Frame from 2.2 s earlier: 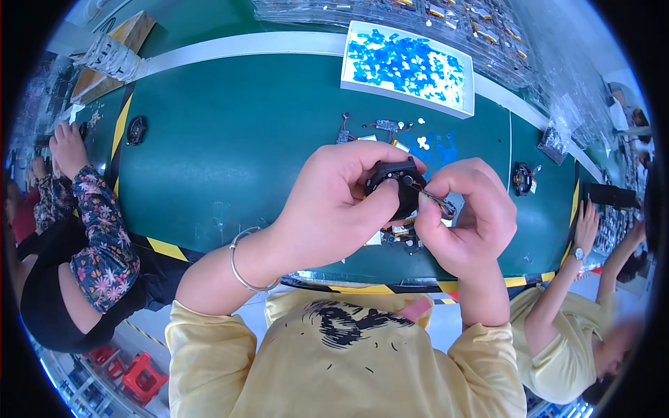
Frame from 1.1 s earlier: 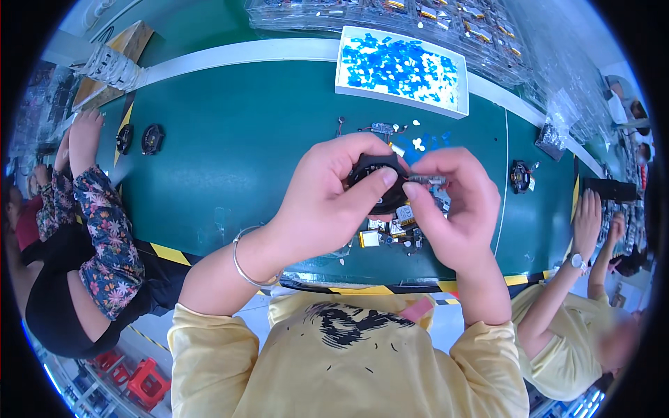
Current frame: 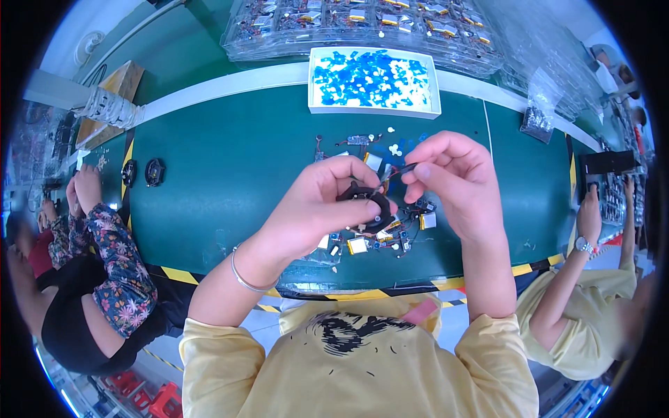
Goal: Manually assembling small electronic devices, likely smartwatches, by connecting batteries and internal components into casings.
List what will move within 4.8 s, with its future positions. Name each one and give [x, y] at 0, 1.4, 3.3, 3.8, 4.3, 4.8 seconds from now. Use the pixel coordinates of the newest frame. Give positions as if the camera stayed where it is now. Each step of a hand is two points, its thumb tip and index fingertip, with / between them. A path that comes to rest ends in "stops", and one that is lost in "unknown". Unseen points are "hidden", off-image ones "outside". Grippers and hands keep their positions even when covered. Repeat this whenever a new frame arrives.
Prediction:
black round watch casing: [367, 209] [347, 194] [355, 190] [337, 192] [375, 187] [536, 168]
circuit board with wired battery: [402, 170] [350, 156] [362, 150] [346, 161] [403, 157] [480, 148]
left hand: [373, 194]/[382, 190] [355, 164]/[358, 163] [357, 206]/[360, 168] [340, 211]/[333, 178] [374, 205]/[381, 149] [325, 164]/[317, 150]
right hand: [416, 170]/[410, 157] [393, 185]/[389, 174] [365, 186]/[369, 160] [355, 194]/[352, 178] [395, 161]/[381, 139] [544, 149]/[542, 153]

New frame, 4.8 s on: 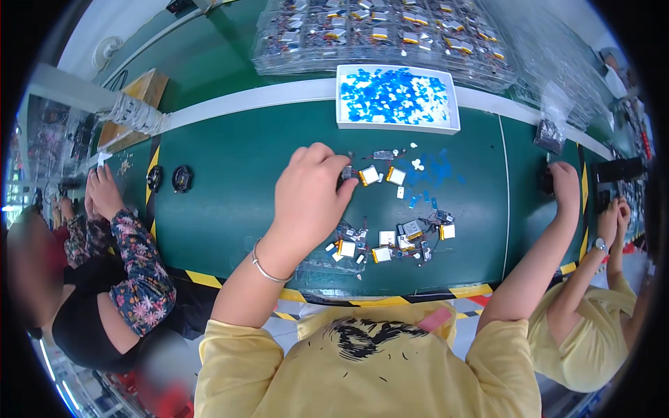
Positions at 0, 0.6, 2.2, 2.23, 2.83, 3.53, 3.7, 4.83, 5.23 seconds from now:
circuit board with wired battery: [493, 165] [548, 159] stops
black round watch casing: [182, 179] [182, 179] [380, 179] [384, 184] [391, 199] [389, 201] [388, 201] [390, 203] [372, 191]
circuit board with wired battery: [348, 172] [384, 189] [456, 165] [454, 171] [434, 211] [438, 213] [447, 213] [428, 217] [411, 194]
left hand: [349, 181]/[343, 168] [384, 174]/[392, 182] [375, 178]/[379, 163] [387, 186]/[395, 169] [392, 206]/[403, 178] [394, 198]/[404, 181] [391, 203]/[402, 179] [388, 211]/[404, 190] [380, 178]/[387, 177]
right hand: [553, 162]/[552, 165] [395, 200]/[397, 183] [451, 167]/[450, 158] [449, 170]/[449, 160] [411, 212]/[420, 202] [417, 210]/[424, 203] [423, 208]/[434, 203] [415, 206]/[419, 202] [401, 217]/[402, 177]

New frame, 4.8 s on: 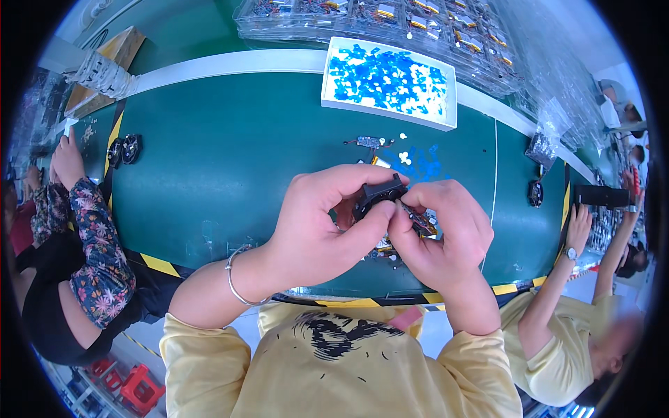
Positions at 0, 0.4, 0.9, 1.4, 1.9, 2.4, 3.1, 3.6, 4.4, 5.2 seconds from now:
black round watch casing: [379, 199] [362, 183] [375, 198] [381, 221] [365, 208] [356, 208] [381, 201] [377, 202] [372, 194] [491, 197]
circuit board with wired battery: [420, 220] [404, 191] [409, 173] [409, 183] [374, 159] [361, 156] [404, 161] [399, 163] [399, 159] [488, 166]
left hand: [373, 205]/[395, 184] [369, 167]/[377, 166] [365, 182]/[385, 168] [384, 203]/[394, 188] [380, 180]/[387, 170] [376, 172]/[373, 173] [376, 195]/[392, 163] [377, 204]/[394, 170] [372, 199]/[393, 164] [339, 151]/[345, 126]
right hand: [405, 204]/[412, 201] [388, 215]/[394, 169] [418, 188]/[423, 159] [433, 180]/[425, 171] [402, 195]/[399, 193] [397, 199]/[394, 192] [400, 200]/[405, 191] [397, 193]/[402, 188] [391, 183]/[403, 176] [491, 190]/[492, 178]

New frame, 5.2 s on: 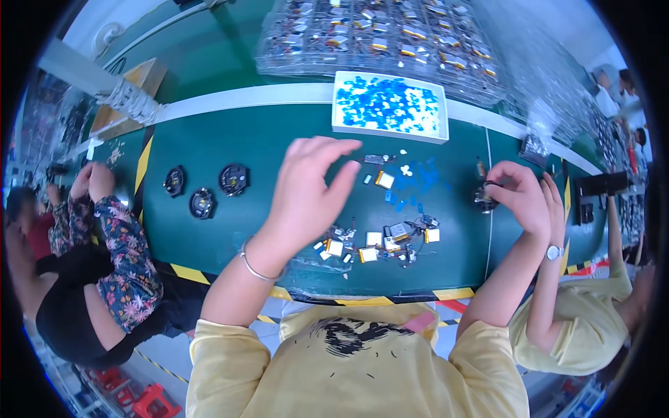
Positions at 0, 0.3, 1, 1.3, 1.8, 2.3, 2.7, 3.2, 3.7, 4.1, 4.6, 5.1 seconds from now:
black round watch casing: [485, 196] [498, 199] [525, 205] stops
circuit board with wired battery: [481, 170] [494, 175] [521, 185] stops
black round watch casing: [234, 179] [234, 179] [236, 180] [300, 199] [340, 190] [380, 192] [382, 199] [381, 197] [381, 200] [377, 197] stops
circuit board with wired battery: [374, 160] [379, 163] [425, 174] [422, 170] [431, 173] [431, 203] [421, 203] [424, 200] [412, 207] [399, 212] [423, 214] [406, 212]
left hand: [351, 167]/[354, 146] [368, 169]/[374, 157] [237, 169]/[219, 159] [293, 200]/[283, 182] [341, 206]/[341, 173] [385, 215]/[386, 166] [388, 219]/[394, 171] [375, 220]/[395, 175] [384, 224]/[396, 176] [377, 197]/[387, 169] [372, 197]/[389, 176] [380, 203]/[394, 187]
right hand: [487, 192]/[487, 181] [501, 162]/[508, 152] [420, 174]/[414, 161] [415, 175]/[414, 160] [418, 178]/[420, 167] [410, 197]/[414, 189] [408, 196]/[412, 188] [409, 205]/[413, 195] [405, 201]/[406, 192] [401, 204]/[400, 195] stops

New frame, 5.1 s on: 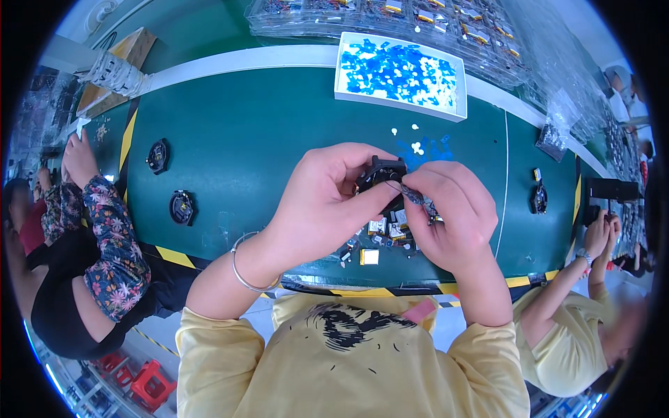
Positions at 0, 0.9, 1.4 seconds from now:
black round watch casing: [380, 184] [377, 186] [378, 198]
circuit board with wired battery: [418, 200] [414, 161] [414, 179]
left hand: [387, 187]/[404, 168] [391, 180]/[393, 179] [388, 193]/[387, 192]
right hand: [413, 190]/[413, 180] [416, 174]/[415, 156] [423, 176]/[425, 162]

